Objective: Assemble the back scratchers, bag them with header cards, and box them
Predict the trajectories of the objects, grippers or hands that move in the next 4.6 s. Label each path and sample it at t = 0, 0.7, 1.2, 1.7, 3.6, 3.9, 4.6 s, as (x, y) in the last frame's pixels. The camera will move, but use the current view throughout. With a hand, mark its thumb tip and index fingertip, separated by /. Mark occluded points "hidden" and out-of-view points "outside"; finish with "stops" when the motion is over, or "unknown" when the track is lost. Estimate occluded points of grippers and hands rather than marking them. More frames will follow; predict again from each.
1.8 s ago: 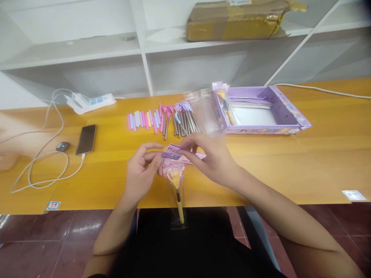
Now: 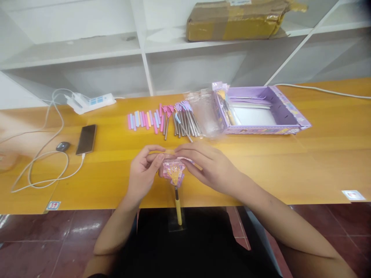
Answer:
bagged yellow back scratcher: (176, 195) (176, 194) (176, 193) (176, 193) (224, 105) stops
purple printed header card: (170, 159) (170, 157) (171, 157) (173, 160) (219, 83) stops
left hand: (164, 153)/(163, 153) (171, 160)/(172, 158) (170, 159)/(172, 159) (171, 160)/(173, 160) (165, 160)/(172, 158) (165, 160)/(172, 159) (161, 161)/(166, 160)
right hand: (184, 163)/(174, 158) (184, 170)/(170, 164) (184, 175)/(171, 172) (188, 176)/(180, 177) (226, 109)/(226, 108) unknown

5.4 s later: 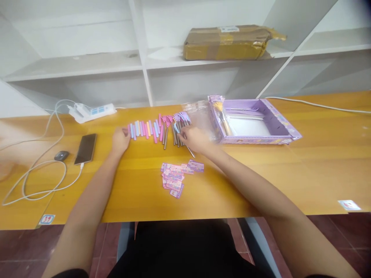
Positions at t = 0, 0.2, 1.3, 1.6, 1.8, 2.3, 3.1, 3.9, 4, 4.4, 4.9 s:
pink handle grip: (129, 130) (129, 130) (120, 128) (119, 126) (120, 124) (175, 175) (180, 176) (180, 177) (180, 177) (178, 178) (180, 185)
pink claw with telescopic metal shaft: (166, 133) (166, 133) (164, 123) (200, 130) (239, 147) (244, 169) (232, 170) (228, 171) (229, 171) (228, 171) (229, 174)
left hand: (128, 133)/(128, 131) (129, 135)/(128, 131) (120, 131)/(123, 133) (119, 129)/(122, 132) (121, 127)/(123, 131) (167, 180)/(174, 173) (169, 180)/(178, 172) (168, 182)/(178, 173) (168, 182)/(179, 173) (168, 182)/(177, 174) (176, 189)/(180, 182)
right hand: (179, 135)/(182, 138) (170, 134)/(173, 135) (162, 124)/(166, 128) (190, 127)/(194, 137) (222, 137)/(216, 150) (234, 160)/(219, 165) (233, 166)/(217, 171) (228, 167)/(214, 175) (227, 167)/(214, 174) (227, 169)/(212, 171) (259, 160)/(237, 168)

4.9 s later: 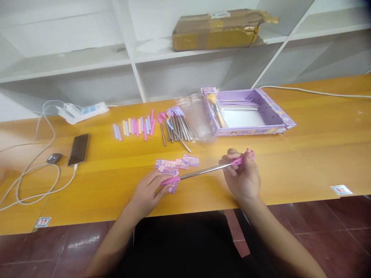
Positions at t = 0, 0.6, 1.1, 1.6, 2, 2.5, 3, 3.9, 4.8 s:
pink handle grip: (169, 181) (170, 184) (169, 185) (169, 185) (169, 185) (171, 186) (153, 196) (125, 212) (167, 208)
pink claw with telescopic metal shaft: (216, 168) (211, 173) (203, 177) (196, 179) (194, 178) (195, 182) (190, 184) (256, 187) (215, 182)
left hand: (169, 185)/(173, 178) (168, 187)/(175, 179) (168, 188)/(175, 181) (169, 188)/(175, 183) (169, 188)/(176, 183) (169, 189)/(175, 184) (176, 197)/(181, 195) (123, 214)/(120, 223) (165, 211)/(159, 218)
right hand: (248, 151)/(228, 160) (236, 159)/(217, 167) (219, 167)/(202, 174) (207, 171)/(191, 180) (202, 171)/(187, 180) (202, 174)/(188, 182) (195, 172)/(188, 189) outside (263, 144)/(257, 169)

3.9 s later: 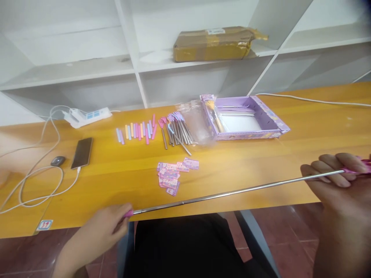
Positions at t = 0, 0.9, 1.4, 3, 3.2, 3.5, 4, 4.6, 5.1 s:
pink handle grip: (128, 214) (169, 210) (181, 218) (132, 194) (132, 191) (133, 187) hidden hidden hidden
pink claw with telescopic metal shaft: (255, 188) (216, 183) (198, 207) (252, 184) (247, 180) (237, 171) (195, 189) (191, 183) (193, 185)
left hand: (126, 216)/(123, 225) (168, 213)/(161, 220) (189, 232)/(178, 224) (128, 190)/(127, 198) (128, 189)/(127, 197) (128, 185)/(128, 192) (180, 201)/(181, 206) (177, 198)/(178, 201) (176, 196)/(178, 201)
right hand: outside/(370, 178) (259, 147)/(255, 171) (208, 185)/(202, 214) unknown

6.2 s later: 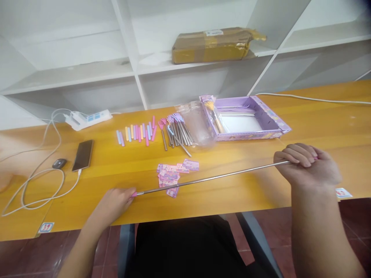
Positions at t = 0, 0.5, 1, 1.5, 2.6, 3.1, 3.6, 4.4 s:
pink handle grip: (133, 195) (137, 191) (150, 188) (163, 185) (151, 176) hidden hidden hidden
pink claw with telescopic metal shaft: (226, 175) (234, 172) (191, 187) (177, 171) (159, 161) (166, 163) (163, 158) (198, 174)
clear plastic bag: hidden hidden hidden hidden (198, 127) (172, 149) (152, 183) (145, 176)
left hand: (130, 193)/(127, 201) (132, 189)/(133, 195) (177, 193)/(181, 190) (167, 186)/(164, 188) (151, 175)/(150, 167) (166, 182)/(171, 179) (167, 182)/(170, 187) (153, 178)/(154, 188)
right hand: (327, 149)/(304, 168) (334, 147)/(329, 157) (202, 161)/(195, 181) (205, 148)/(184, 164) (204, 129)/(204, 120) (186, 156)/(188, 156) (190, 173)/(179, 184) (207, 181)/(198, 188)

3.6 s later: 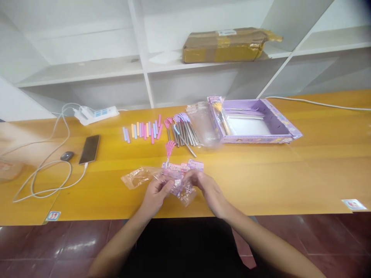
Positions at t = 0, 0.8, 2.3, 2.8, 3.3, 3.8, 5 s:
pink handle grip: hidden hidden hidden (183, 189) (177, 188) (168, 183) (170, 187)
pink claw with telescopic metal shaft: (168, 156) (204, 174) (176, 185) (160, 179) (153, 178) (152, 162) (150, 163)
clear plastic bag: (157, 180) (150, 173) (161, 177) (149, 174) (136, 168) (156, 168) (153, 166)
left hand: (172, 180)/(174, 186) (157, 176)/(158, 185) (176, 190)/(177, 190) (152, 175)/(154, 178) (170, 183)/(170, 186) (181, 193)/(181, 199) (173, 183)/(173, 188)
right hand: (196, 172)/(184, 183) (213, 182)/(203, 188) (186, 192)/(181, 185) (185, 193)/(183, 192) (181, 195)/(179, 197) (179, 201)/(190, 197) (184, 204)/(182, 201)

